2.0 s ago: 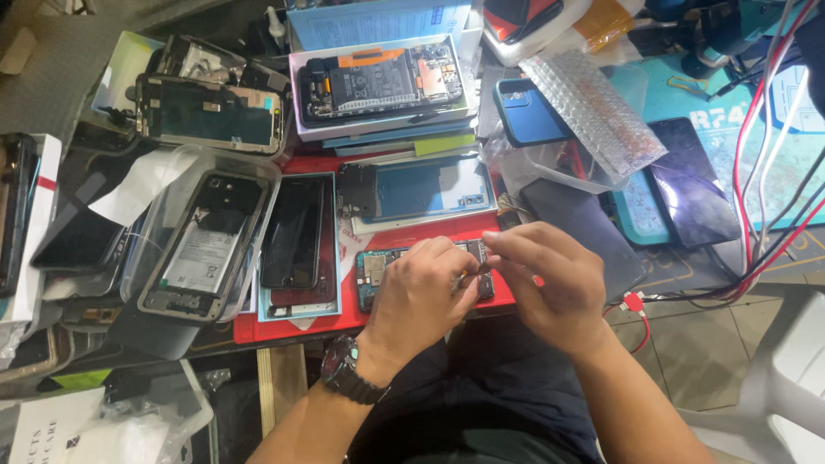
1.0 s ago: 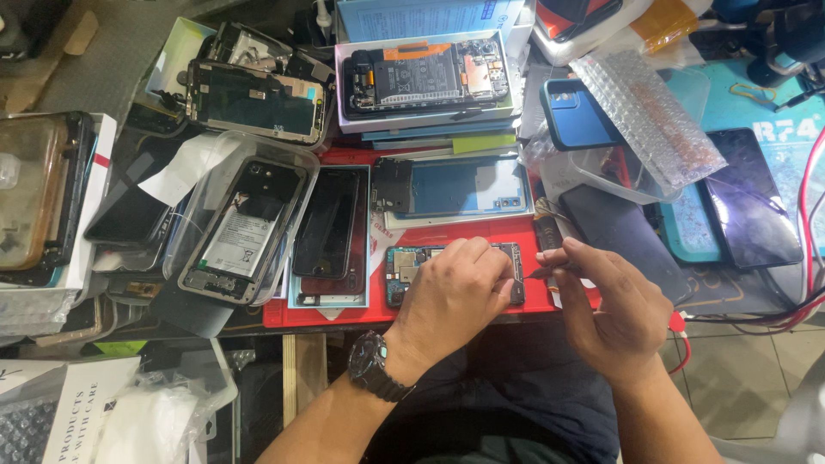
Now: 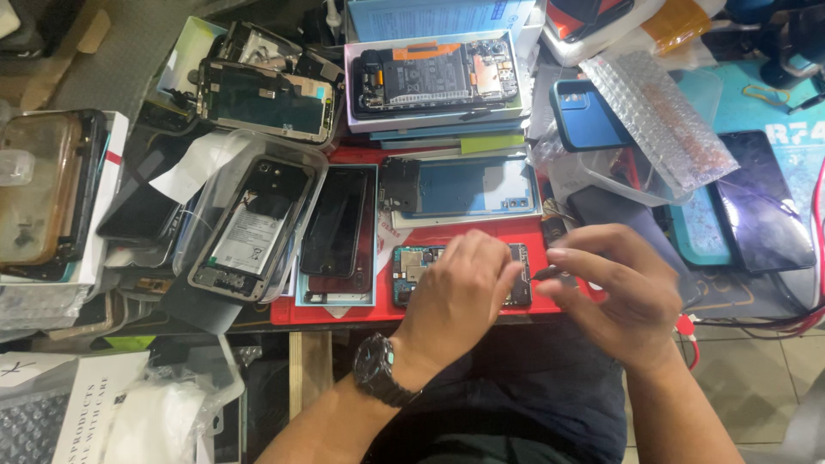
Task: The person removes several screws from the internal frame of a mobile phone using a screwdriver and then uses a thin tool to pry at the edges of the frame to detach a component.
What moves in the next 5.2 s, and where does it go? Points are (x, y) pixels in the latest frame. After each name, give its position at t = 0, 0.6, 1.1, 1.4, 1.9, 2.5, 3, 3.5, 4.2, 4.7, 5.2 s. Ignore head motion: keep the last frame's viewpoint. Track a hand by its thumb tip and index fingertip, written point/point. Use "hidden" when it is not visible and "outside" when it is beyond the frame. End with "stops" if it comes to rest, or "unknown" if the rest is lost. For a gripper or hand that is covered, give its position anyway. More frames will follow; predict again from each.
precision screwdriver: (554, 271) (572, 271) (562, 270) (560, 272) (552, 285) (539, 297) (537, 288) (518, 296) (525, 292) (527, 294) (577, 231)
left hand: (520, 269)/(500, 264) (457, 194)/(455, 190) (521, 281)/(520, 274) (523, 277)/(517, 274) (522, 280)/(513, 277) (515, 271)/(506, 269) (509, 306)/(504, 299) (506, 303)/(497, 297) (510, 301)/(504, 298) (508, 298)/(505, 295) (511, 289)/(505, 285)
right hand: (552, 274)/(554, 249) (573, 270)/(578, 240) (575, 274)/(565, 245) (578, 270)/(596, 244) (558, 291)/(577, 270) (540, 301)/(549, 284) (542, 291)/(559, 273) (538, 296)/(540, 278) (526, 310)/(530, 279) (540, 308)/(548, 286) (586, 267)/(597, 268)

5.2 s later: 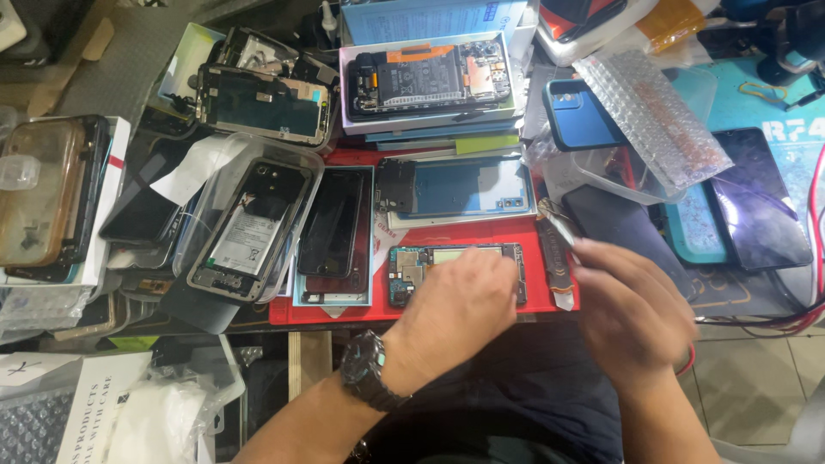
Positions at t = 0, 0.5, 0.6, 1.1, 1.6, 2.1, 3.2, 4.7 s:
precision screwdriver: (565, 233) (582, 229) stops
left hand: (508, 291)/(501, 288) (446, 181)/(450, 184) (466, 200)/(469, 188) (523, 303)/(508, 268) (520, 288)/(525, 245) (526, 258)/(524, 265) (519, 268)/(516, 266) (542, 247)/(534, 252)
right hand: (580, 269)/(590, 270) (559, 262)/(556, 242) (557, 270)/(556, 251) (549, 311)/(544, 297) (539, 308)/(544, 298) (542, 310)/(545, 302) (516, 333)/(502, 295) (505, 326)/(502, 297)

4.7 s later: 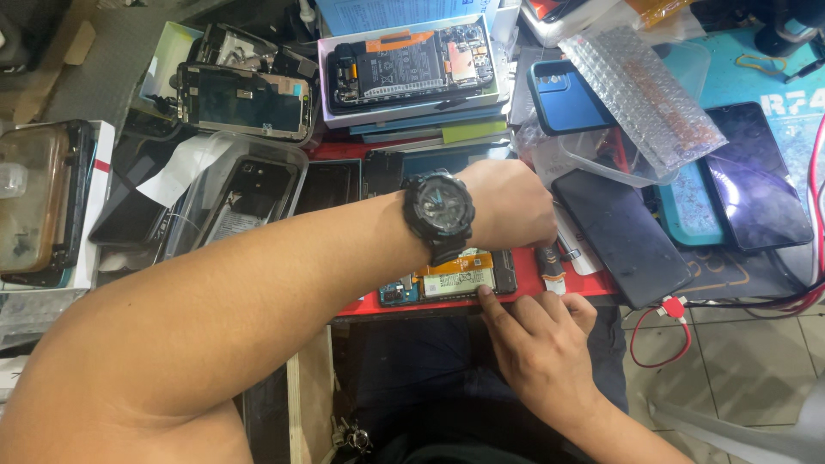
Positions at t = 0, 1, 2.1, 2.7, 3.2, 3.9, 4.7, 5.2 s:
opened phone frame with battery: (447, 272) (446, 272) (437, 269) (423, 278) (421, 279) (434, 273) stops
small black cover plate: (504, 268) hidden (460, 173) stops
orange flex cable: (456, 264) (456, 264) (456, 264) (456, 264) (443, 271) hidden hidden (448, 318)
left hand: (526, 234)/(519, 240) (514, 232)/(513, 238) (414, 192)/(418, 194) (399, 285)/(395, 266) (410, 285)/(398, 276) (478, 234)/(475, 234) (483, 242)/(480, 231) (461, 305)/(476, 229)
right hand: (489, 317)/(483, 288) (491, 319)/(483, 290) (501, 319)/(500, 291) (493, 304)/(493, 282) (495, 307)/(498, 284) (497, 306)/(501, 283) (499, 303)/(503, 280) (498, 302)/(508, 265)

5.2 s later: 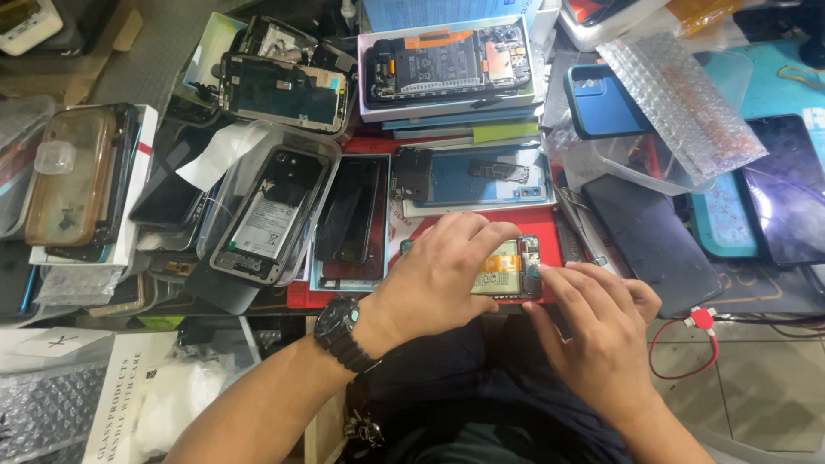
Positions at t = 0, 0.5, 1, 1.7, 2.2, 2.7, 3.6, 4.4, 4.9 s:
opened phone frame with battery: (469, 269) (466, 271) (468, 276) (479, 303) (481, 308) (489, 316) (487, 322) (496, 332) (471, 307)
orange flex cable: (498, 263) (498, 263) (498, 263) (498, 263) (498, 263) (498, 263) (498, 263) (498, 263) (566, 330)
left hand: (492, 303)/(516, 228) (495, 315)/(524, 240) (489, 322)/(528, 254) (490, 348)/(534, 280) (486, 354)/(535, 285) (484, 361)/(540, 293) (485, 363)/(532, 303) (490, 370)/(546, 317) (479, 363)/(499, 252)
right hand: (530, 303)/(544, 267) (519, 304)/(535, 249) (556, 272)/(529, 248) (562, 288)/(533, 272) (568, 296)/(545, 284) (566, 298)/(535, 290) (579, 310)/(540, 294) (569, 320)/(546, 307) (604, 316)/(578, 317)

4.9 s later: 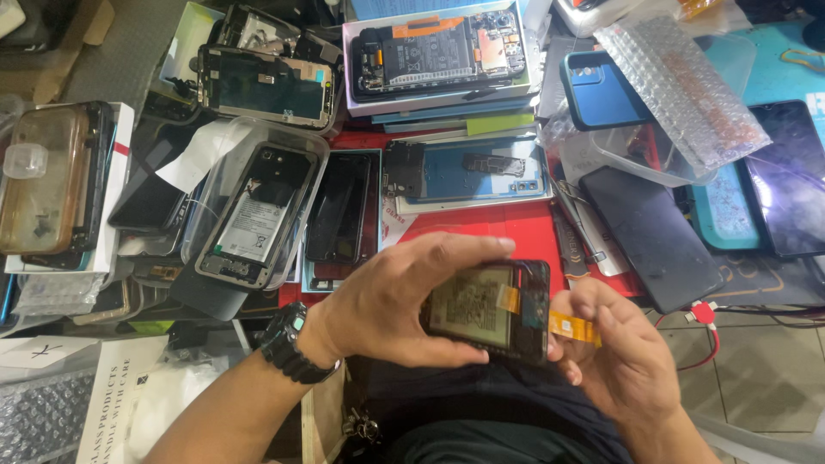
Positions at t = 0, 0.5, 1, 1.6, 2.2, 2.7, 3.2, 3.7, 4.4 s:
opened phone frame with battery: (472, 307) (473, 271) (467, 268) (467, 265) (503, 319) (494, 320) (461, 317) (464, 322) (484, 359)
orange flex cable: (571, 327) (607, 318) (574, 253) (545, 197) stops
left hand: (481, 363)/(501, 249) (488, 313)/(530, 208) (433, 313)/(443, 219) (424, 300)/(434, 231) (418, 301)/(421, 272) (415, 296)/(424, 267) (456, 327)/(471, 306) (469, 335)/(480, 325) (482, 374)/(491, 361)
right hand: (607, 308)/(580, 310) (642, 366)/(640, 361) (602, 300)/(613, 289) (529, 293)/(523, 260) (582, 298)/(573, 277) (572, 307)/(564, 293) (521, 306)/(531, 268) (518, 299)/(524, 300) (499, 298)/(504, 287)

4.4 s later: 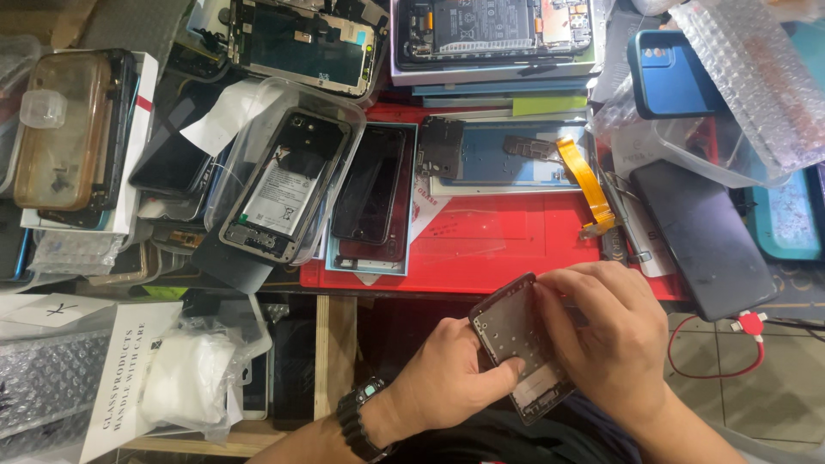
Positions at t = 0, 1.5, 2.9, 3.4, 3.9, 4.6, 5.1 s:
opened phone frame with battery: (522, 349) (486, 358) (500, 354) stops
metal tweezers: (630, 208) (630, 208) (630, 208) hidden hidden (626, 164) (607, 230)
left hand: (518, 365)/(526, 351) (477, 366)/(493, 350) (498, 348)/(507, 310) (501, 346)/(511, 316) (500, 348)/(509, 321) stops
right hand: (542, 287)/(550, 276) (538, 321)/(550, 313) (671, 272)/(685, 263) (651, 199)/(658, 203) (652, 189)/(651, 197) (634, 177)/(641, 177) (591, 263)/(624, 271)

